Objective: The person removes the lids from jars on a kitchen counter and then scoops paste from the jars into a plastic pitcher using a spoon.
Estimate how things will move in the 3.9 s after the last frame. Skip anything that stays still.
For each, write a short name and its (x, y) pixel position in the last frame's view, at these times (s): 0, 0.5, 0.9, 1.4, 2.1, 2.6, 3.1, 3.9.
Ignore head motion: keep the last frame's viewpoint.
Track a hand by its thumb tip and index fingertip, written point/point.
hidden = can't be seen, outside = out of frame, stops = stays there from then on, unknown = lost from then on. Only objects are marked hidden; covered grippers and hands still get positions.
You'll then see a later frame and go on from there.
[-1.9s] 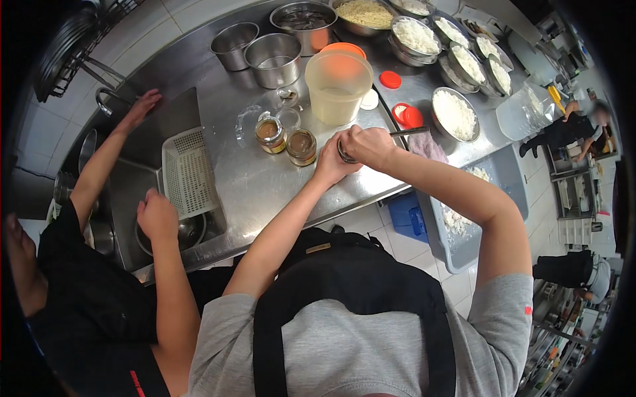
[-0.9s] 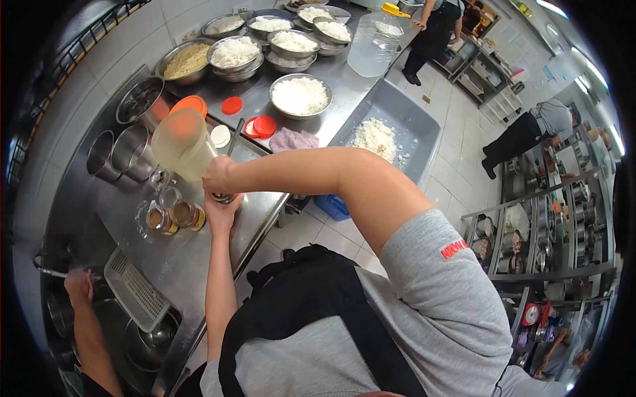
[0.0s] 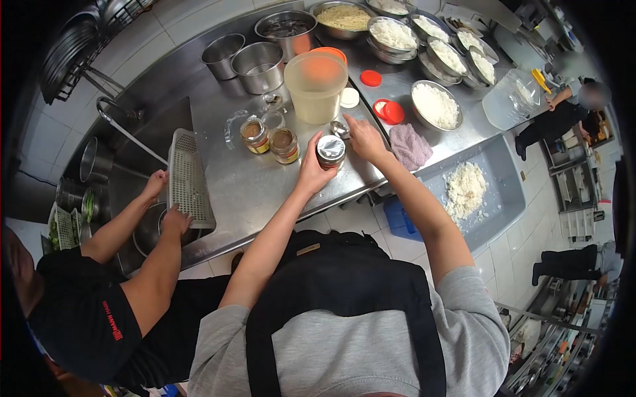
glass paste jar with yellow label: (330, 154) (331, 155) (333, 151) (335, 140) (328, 144) stops
long metal spoon: (345, 134) (349, 136) (352, 138) stops
silver foil jar seal: (331, 147) (329, 147) (329, 136) (345, 131) (258, 86) hidden hidden hidden
left hand: (337, 164)/(321, 129) (344, 163)/(329, 138) (346, 158)/(327, 132) (346, 147)/(322, 124) (346, 161)/(303, 136) (296, 201)/(292, 175) (294, 175)/(296, 156) (294, 186)/(286, 173)
right hand: (355, 132)/(349, 113) (331, 143)/(328, 139) (331, 132)/(331, 128) (355, 126)/(356, 126) (256, 70)/(260, 69) (302, 79)/(300, 68) (270, 170)/(260, 158) (219, 161)/(211, 153)

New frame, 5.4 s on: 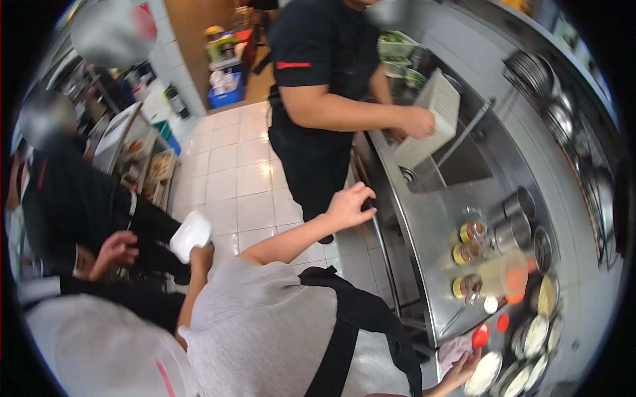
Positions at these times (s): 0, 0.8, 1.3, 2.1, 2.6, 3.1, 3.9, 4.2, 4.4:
glass paste jar with yellow label: (466, 287) (466, 287) (466, 287) (466, 287) (466, 287) (466, 287) (468, 290) (459, 289) (451, 272)
left hand: (373, 208)/(371, 196) (337, 242)/(342, 222) (299, 251)/(300, 245) (308, 244)/(310, 232) (393, 262)/(402, 252) (414, 265)/(423, 260) (461, 301)/(476, 277) (454, 298)/(467, 277) (446, 284)/(457, 258)
right hand: (467, 350)/(480, 344) (508, 361)/(524, 345) (423, 350)/(431, 342) (432, 356)/(435, 356) (462, 285)/(492, 292) (471, 290)/(478, 291) (480, 301)/(484, 303) (513, 284)/(517, 287) (515, 243)/(518, 242)

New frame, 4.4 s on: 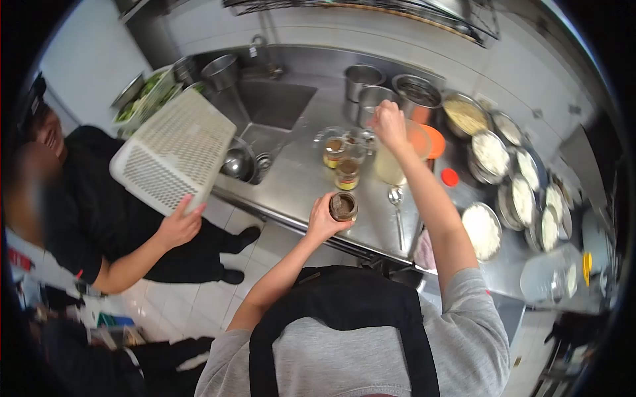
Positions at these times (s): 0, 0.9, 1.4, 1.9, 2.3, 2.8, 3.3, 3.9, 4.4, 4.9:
glass paste jar with yellow label: (343, 207) (285, 190) (288, 195) (289, 197) (282, 198) (282, 198) (282, 198) (282, 198) (282, 198) hidden
left hand: (351, 219)/(337, 191) (300, 199)/(274, 184) (304, 205)/(280, 187) (305, 208)/(282, 187) (260, 219)/(230, 202) (259, 338)/(258, 345) (255, 293)/(247, 289) (255, 316)/(247, 318) (254, 312)/(245, 311) (236, 349)/(235, 354)
right hand: (375, 120)/(377, 117) (374, 199)/(370, 187) (337, 197)/(329, 183) (359, 198)/(353, 184) (371, 176)/(366, 159) (328, 212)/(320, 193) (295, 211)/(293, 166) (293, 199)/(311, 160) (233, 194)/(235, 168) (152, 219)/(144, 208)

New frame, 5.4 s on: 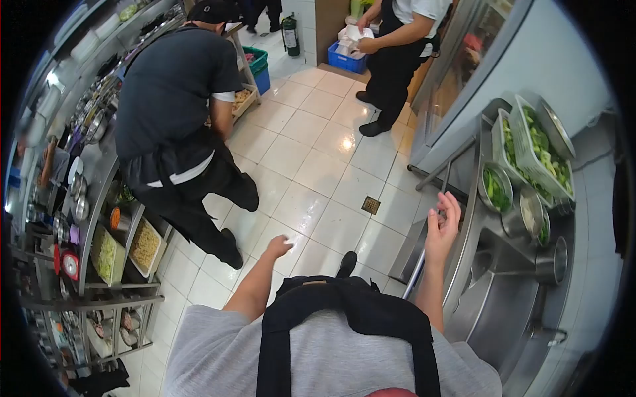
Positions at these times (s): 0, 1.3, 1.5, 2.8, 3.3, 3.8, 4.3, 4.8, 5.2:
left hand: (292, 245)/(286, 239) (273, 105)/(266, 111) (271, 106)/(265, 114) (238, 40)/(235, 45) (259, 8)/(258, 10) (261, 6)/(260, 7) outside outside outside
right hand: (430, 208)/(439, 191) (335, 3)/outside outside outside outside outside outside outside outside

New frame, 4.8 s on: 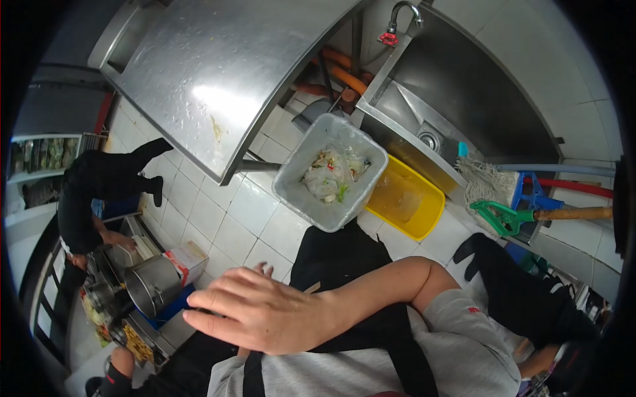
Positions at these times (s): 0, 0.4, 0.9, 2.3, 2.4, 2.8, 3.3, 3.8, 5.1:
left hand: (263, 274)/(255, 270) (251, 266)/(246, 260) (238, 253)/(237, 248) (228, 249)/(229, 243) (228, 250)/(228, 245) (226, 247)/(228, 243) (243, 215)/(246, 209) (264, 253)/(264, 245) (317, 326)/(312, 322)
right hand: (227, 327)/(199, 311) (193, 216)/(177, 178) (198, 184)/(202, 148) (218, 164)/(214, 141) (214, 168)/(208, 141) (304, 191)/(287, 159) (394, 266)/(397, 233) (443, 289)/(442, 270) outside

